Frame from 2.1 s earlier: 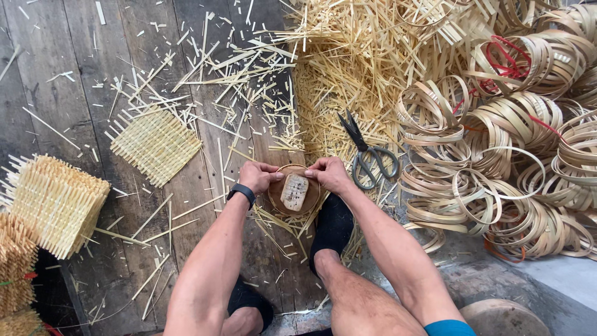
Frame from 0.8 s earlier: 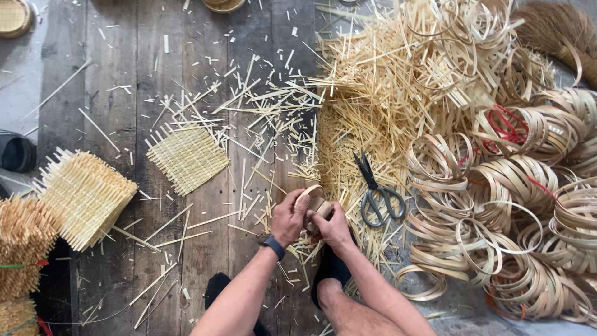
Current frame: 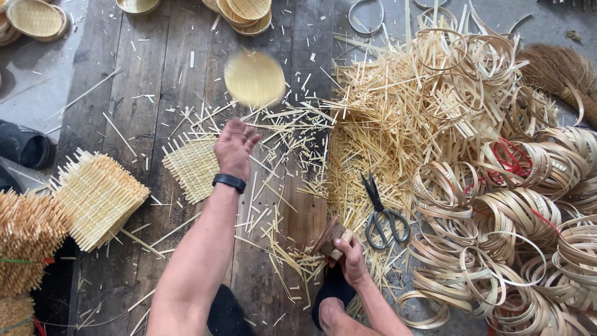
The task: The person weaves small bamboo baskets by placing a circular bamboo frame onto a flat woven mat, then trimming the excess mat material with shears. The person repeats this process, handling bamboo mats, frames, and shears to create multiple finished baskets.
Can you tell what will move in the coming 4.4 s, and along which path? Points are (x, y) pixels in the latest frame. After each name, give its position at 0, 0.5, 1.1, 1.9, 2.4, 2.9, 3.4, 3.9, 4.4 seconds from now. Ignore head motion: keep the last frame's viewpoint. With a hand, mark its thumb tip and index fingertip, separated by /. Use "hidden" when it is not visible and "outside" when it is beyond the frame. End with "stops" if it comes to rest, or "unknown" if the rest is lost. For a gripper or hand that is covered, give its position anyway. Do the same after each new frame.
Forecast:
round wooden mold with block handle: (333, 239) (307, 228) (304, 220) hidden hidden hidden hidden hidden hidden
small round bamboo basket: (255, 78) (248, 33) stops
woven bamboo mat: (193, 168) (193, 168) (207, 160) (311, 218) (306, 218) (306, 215) (305, 215) (310, 215) (310, 215)
bamboo ring frame: hidden hidden hidden hidden hidden hidden (498, 184) (516, 187) (366, 240)
left hand: (234, 125)/(243, 123) (297, 215)/(292, 209) (215, 191)/(211, 175) (290, 224)/(273, 207) (285, 221)/(279, 215) (284, 219)/(277, 211) (281, 211)/(265, 200) (248, 196)/(232, 184) (343, 226)/(358, 225)
right hand: (337, 241)/(333, 235) (330, 221)/(325, 218) (322, 226)/(318, 234) (333, 221)/(334, 215) (328, 222)/(331, 221) (361, 209)/(360, 213) (487, 191)/(509, 189) (496, 214)/(490, 209) (402, 254)/(417, 226)

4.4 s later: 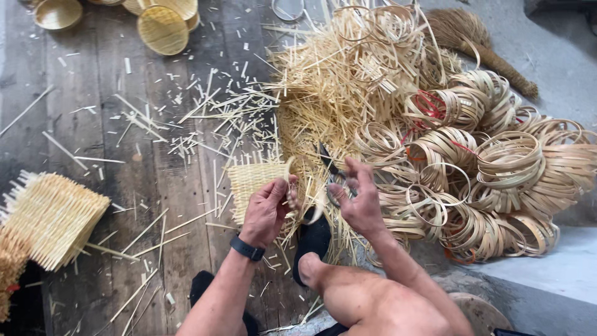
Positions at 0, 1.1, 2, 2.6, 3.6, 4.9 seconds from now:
woven bamboo mat: (254, 189) (254, 189) (254, 189) (254, 189) (254, 189) (268, 178)
bamboo ring frame: (305, 189) (286, 231) (260, 208) (265, 195) (267, 192) (274, 188)
left hand: (282, 183)/(296, 180) (246, 177)/(265, 199) (232, 175)/(234, 185) (242, 194)/(240, 189) (246, 195)/(242, 192) (266, 170)/(266, 171)
right hand: (332, 186)/(339, 163) (265, 198)/(272, 189) (283, 169)/(285, 189) (286, 188)/(287, 182) (287, 184)/(289, 182) (289, 183)/(292, 188)

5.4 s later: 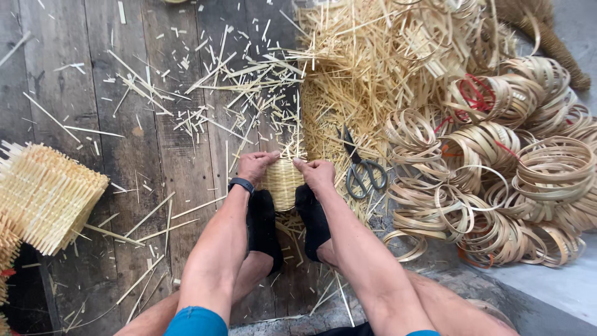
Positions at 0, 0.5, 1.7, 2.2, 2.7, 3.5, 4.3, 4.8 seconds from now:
round wooden mold with block handle: hidden hidden (281, 177) (290, 180) (297, 182) stops
woven bamboo mat: (284, 179) (287, 163) (272, 178) (276, 182) (280, 185) stops
black metal shears: (359, 166) (359, 166) (323, 182) (324, 176) (327, 177) (332, 179) stops
left hand: (276, 156)/(275, 157) (276, 176)/(277, 164) (291, 196)/(262, 171) (288, 199)/(270, 170) (278, 205)/(287, 173) (298, 191)/(266, 172) (287, 203)/(280, 167) (278, 199)/(283, 168)
right hand: (294, 162)/(304, 174) (406, 169)/(410, 170) (325, 196)/(339, 179) (325, 185)/(341, 175) (332, 186)/(346, 177) (341, 185)/(349, 179) (344, 181)/(352, 179) (341, 185)/(350, 182)

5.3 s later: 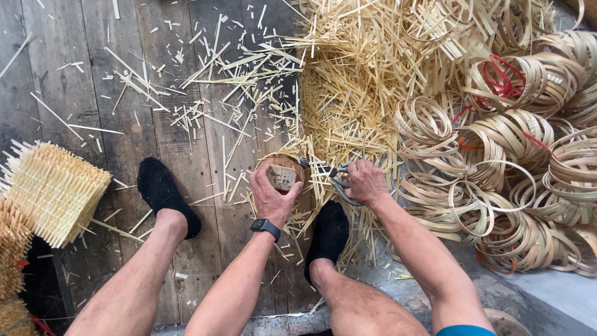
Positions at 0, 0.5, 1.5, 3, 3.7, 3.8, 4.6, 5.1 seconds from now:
round wooden mold with block handle: (282, 176) (286, 181) (300, 194) (300, 194) (293, 183) (292, 189) (291, 207) (274, 202)
woven bamboo mat: (281, 175) (283, 179) (299, 174) (287, 165) (288, 164) (285, 167) outside outside
black metal shears: (334, 174) (333, 173) (355, 147) stops
left hand: (298, 184)/(267, 162) (297, 194)/(286, 164) (288, 161)/(289, 154) (272, 173)/(277, 170) (276, 155)/(280, 151) (267, 151)/(277, 153) (139, 160)/(134, 157) (97, 252)/(78, 252)
right hand: (345, 178)/(356, 171) (342, 182)/(356, 171) (316, 169)/(314, 166) (309, 173)/(311, 176) (294, 175)/(299, 171) (298, 176)/(296, 171) (306, 185)/(303, 175) (320, 163)/(307, 163)

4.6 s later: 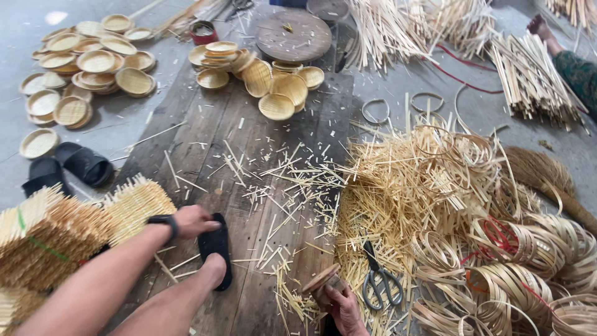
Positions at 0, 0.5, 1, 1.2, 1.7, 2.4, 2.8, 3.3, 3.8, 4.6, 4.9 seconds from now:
round wooden mold with block handle: (323, 283) (304, 285) (316, 278) (317, 278) (300, 282) (299, 276) (299, 276) (299, 276) (299, 276) hidden hidden
stack of woven bamboo mats: (138, 209) (138, 209) (155, 206) (167, 201) (177, 226) (185, 242) stops
woven bamboo mat: hidden hidden hidden hidden hidden (168, 239) (169, 243) (168, 241) (182, 188) (304, 271) (311, 271)
left hand: (217, 225)/(210, 224) (131, 296)/(113, 292) (153, 226)/(148, 239) (171, 219)/(168, 219) (175, 250)/(175, 249) (145, 263)/(138, 265) (142, 258)/(140, 258) (181, 279)/(175, 256) (171, 206)/(172, 206) (283, 274)/(277, 274) (285, 273)/(279, 271)
right hand: (329, 285)/(327, 279) (343, 272)/(332, 272) (326, 267)/(329, 265) (327, 271)/(329, 268) (335, 277)/(333, 270) (326, 292)/(324, 293) (325, 294)/(323, 295) (325, 302)/(323, 301) (327, 294)/(321, 294) (324, 286)/(327, 281) (333, 284)/(336, 280)

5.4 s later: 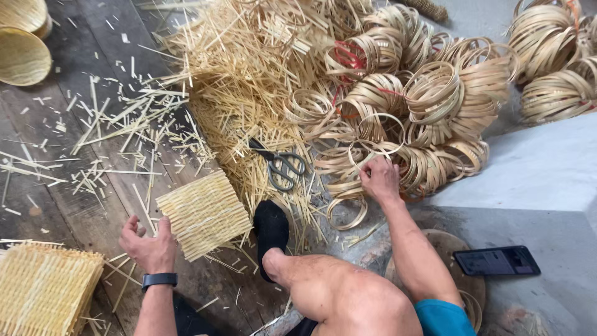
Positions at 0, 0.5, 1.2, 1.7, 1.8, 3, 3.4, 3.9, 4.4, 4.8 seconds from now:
bamboo ring frame: (377, 140) (217, 195) (233, 302) (180, 236) (182, 240) (216, 223) (217, 213) (221, 213) (228, 218) (230, 219)
left hand: (164, 218)/(134, 218) (217, 201)/(227, 189) (165, 214)/(193, 245) (130, 213)/(156, 211) (135, 215)/(157, 215) (199, 224)/(195, 224) (200, 215)/(195, 214) (202, 216)/(197, 215) (207, 214)/(203, 216) (211, 216)/(205, 216)
right hand: (361, 172)/(367, 170) (240, 220)/(243, 203) (195, 249)/(190, 245) (219, 179)/(210, 191) (227, 180)/(215, 196) (241, 202)/(243, 196) (243, 195)/(245, 190) (244, 194)/(247, 190) (252, 198)/(255, 195) (251, 195)/(256, 194)

